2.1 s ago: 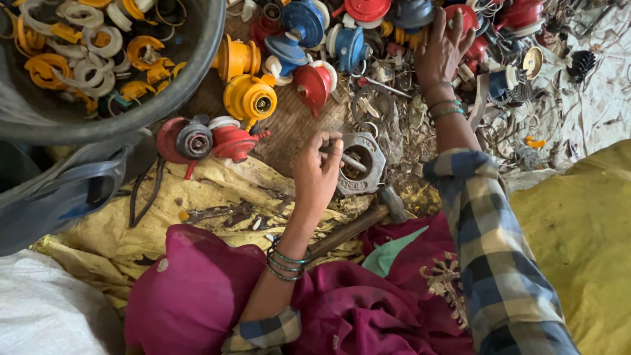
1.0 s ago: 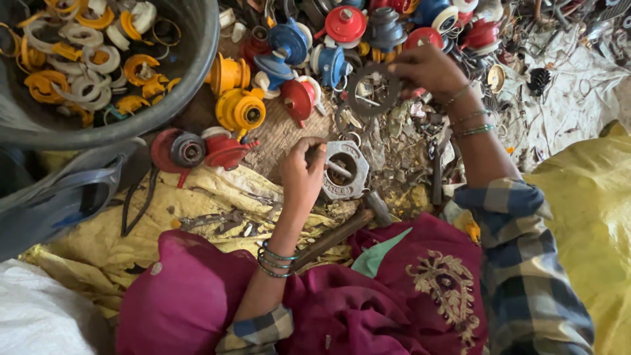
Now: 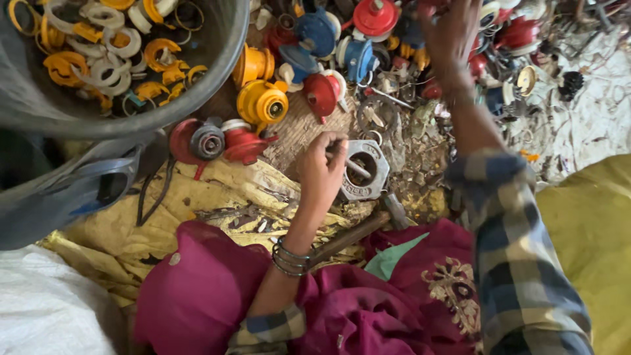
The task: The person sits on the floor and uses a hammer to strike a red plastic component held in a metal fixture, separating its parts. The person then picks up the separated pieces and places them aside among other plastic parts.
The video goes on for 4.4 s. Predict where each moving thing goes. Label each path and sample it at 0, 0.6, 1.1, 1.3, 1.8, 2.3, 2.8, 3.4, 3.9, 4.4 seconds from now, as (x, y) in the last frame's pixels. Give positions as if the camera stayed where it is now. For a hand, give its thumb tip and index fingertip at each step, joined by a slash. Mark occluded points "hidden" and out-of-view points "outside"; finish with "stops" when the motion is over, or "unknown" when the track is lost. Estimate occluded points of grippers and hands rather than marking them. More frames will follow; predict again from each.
red gas regulator: (434, 8) (328, 146) (320, 165) (322, 169) (319, 171) (328, 170) (332, 169) stops
wooden-handled hammer: (359, 232) (359, 232) (347, 230) (345, 229) (370, 245) (394, 250) (419, 244) (405, 228) (485, 226) (549, 266)
left hand: (351, 143)/(346, 138) (314, 135)/(317, 133) (311, 146)/(311, 155) (312, 146)/(312, 154) (305, 147)/(309, 148) (314, 146)/(318, 152) (318, 144)/(313, 148) (320, 148)/(317, 152) (315, 144)/(315, 155) (317, 144)/(313, 152)
right hand: (426, 10)/outside (360, 231)/(376, 216) (341, 226)/(330, 224) (338, 223)/(331, 225) (368, 213)/(359, 217) (372, 240)/(373, 231) (398, 231)/(398, 220) (385, 220)/(392, 212) (422, 222)/(431, 211) (477, 257)/(485, 239)

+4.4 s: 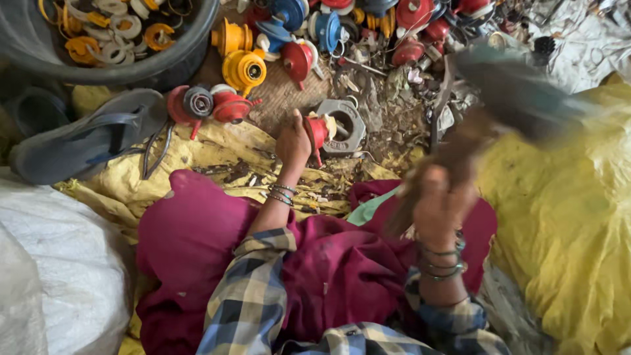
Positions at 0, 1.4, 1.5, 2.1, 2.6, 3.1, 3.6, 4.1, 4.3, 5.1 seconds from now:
red gas regulator: (317, 131) (311, 131) (310, 132) (299, 133) (305, 129) (302, 136) stops
wooden-handled hammer: (468, 138) (410, 149) (465, 142) (362, 183) (356, 181) (356, 183) (340, 163) (480, 159) (343, 168) (356, 169)
left hand: (297, 108)/(298, 122) (293, 109)/(296, 121) (290, 109)/(296, 125) (278, 106)/(285, 119) (299, 113)/(297, 120) (282, 111)/(296, 115) (284, 113)/(297, 119) (286, 113)/(299, 119) (283, 113)/(297, 116) (285, 107)/(300, 110)
right hand: (433, 171)/(440, 156) (402, 168)/(396, 165) (433, 175)/(424, 164) (359, 180)/(357, 186) (352, 180)/(351, 183) (351, 180)/(352, 182) (344, 170)/(357, 160) (422, 179)/(417, 169) (345, 173)/(353, 170) (357, 180)/(362, 171)

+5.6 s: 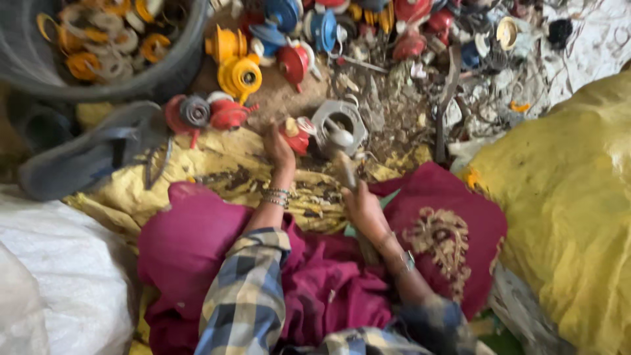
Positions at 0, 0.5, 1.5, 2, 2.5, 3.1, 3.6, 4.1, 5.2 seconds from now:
red gas regulator: (297, 135) (294, 121) (315, 127) (300, 121) (299, 117) (323, 129) (291, 114) (297, 109) (322, 132)
wooden-handled hammer: (347, 177) (375, 188) (335, 176) stops
white plastic ring: hidden hidden (358, 141) (333, 169) (204, 56) hidden hidden hidden hidden
left hand: (275, 111)/(291, 113) (307, 114)/(275, 105) (312, 116)/(310, 108) (282, 107)/(288, 105) (281, 105)/(287, 105) (327, 122)/(323, 109) (282, 101)/(281, 99) (294, 90)/(294, 100) (339, 143)/(330, 122)
right hand: (347, 187)/(359, 178) (382, 175)/(365, 180) (345, 153)/(353, 134) (333, 178)/(329, 162) (342, 141)/(349, 104) (342, 144)/(343, 127) (344, 144)/(340, 140) (300, 100)/(305, 79) (401, 130)/(406, 118)

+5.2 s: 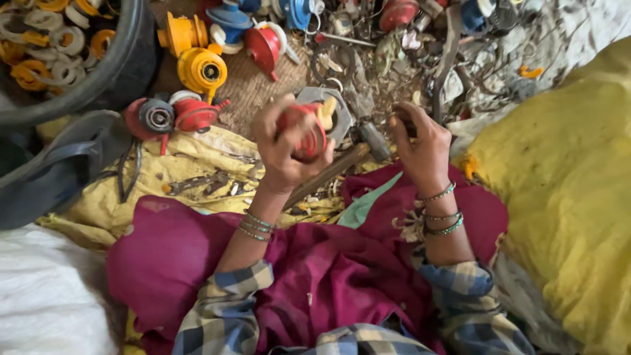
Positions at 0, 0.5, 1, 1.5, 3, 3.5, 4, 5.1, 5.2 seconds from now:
red gas regulator: (304, 129) (269, 106) (266, 99) (257, 86) (305, 130) (311, 147) (309, 149) (305, 145) (305, 141)
left hand: (325, 139)/(311, 118) (257, 98)/(256, 91) (235, 90)/(258, 72) (222, 82)/(241, 64) (296, 111)/(310, 101) (311, 113)/(322, 125) (300, 104)/(321, 114) (302, 115)/(316, 127) (305, 116)/(315, 123)
right hand: (393, 120)/(398, 106) (346, 141)/(345, 128) (321, 146)/(305, 128) (331, 139)/(332, 132) (355, 137)/(354, 119) (337, 141)/(336, 149) (338, 148)/(337, 148) (337, 148)/(336, 141) (337, 141)/(336, 131)

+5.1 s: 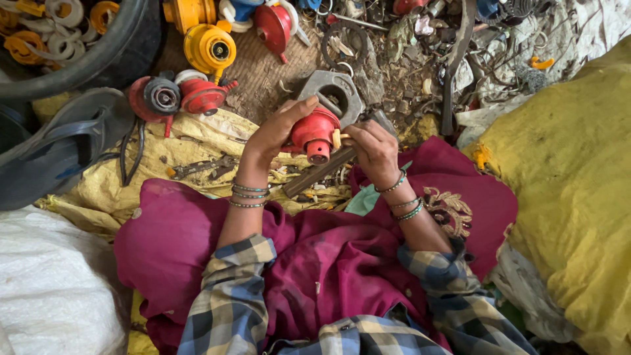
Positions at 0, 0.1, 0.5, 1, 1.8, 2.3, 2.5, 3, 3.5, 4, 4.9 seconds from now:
red gas regulator: (314, 131) (315, 127) (303, 115) (298, 113) (303, 106) (306, 104) (309, 104) stops
long curved metal blade: (454, 61) (454, 61) (454, 61) (454, 61) (464, 57) (341, 140) (340, 147) (354, 138) (361, 147) (351, 149) (516, 106)
left hand: (314, 100)/(326, 113) (317, 102)/(326, 109) (314, 99)/(302, 99) (282, 87)/(285, 88) (291, 78)/(292, 83) (288, 75)/(292, 86) (290, 74)/(296, 90) (293, 73)/(297, 87) (293, 74)/(297, 86) (293, 76)/(299, 87) (292, 76)/(298, 94)
right hand: (347, 136)/(346, 128) (347, 128)/(347, 118) (355, 114)/(361, 95) (449, 81)/(458, 78) (445, 67)/(445, 79) (365, 195)/(376, 179) (365, 200)/(377, 184) (382, 199)/(392, 183) (382, 199)/(397, 186) (377, 200)/(386, 188) (417, 216)/(433, 202)

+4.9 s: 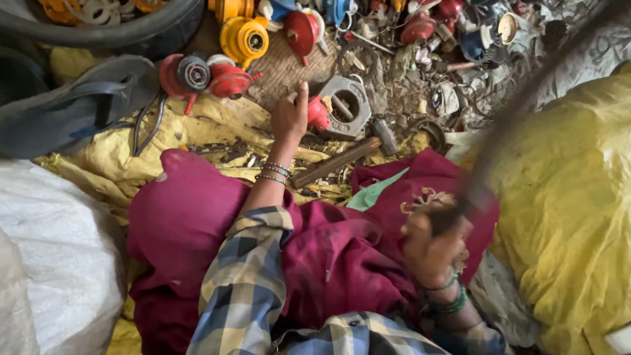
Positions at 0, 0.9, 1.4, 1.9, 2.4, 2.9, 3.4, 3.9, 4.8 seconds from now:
red gas regulator: (317, 112) (316, 116) (316, 117) (315, 120) (313, 120) (310, 120) (306, 116) (315, 106) (329, 128)
long curved metal blade: (513, 113) (370, 160) (392, 147) (540, 202) (554, 182) (447, 112) (393, 154) (397, 108) (408, 114)
left hand: (305, 84)/(304, 103) (305, 86)/(305, 103) (306, 89)/(304, 108) (307, 91)/(302, 108) (305, 92)/(302, 108) (302, 91)/(301, 107) (293, 84)/(292, 108) (292, 76)/(317, 88) (317, 93)/(335, 110)
right hand: (410, 219)/(425, 207) (379, 204)/(386, 200) (380, 213)/(383, 201) (407, 208)/(407, 208) (435, 215)/(435, 213) (417, 208)/(419, 202) (387, 210)/(394, 213) (402, 145)/(409, 143) (351, 130)/(351, 133)

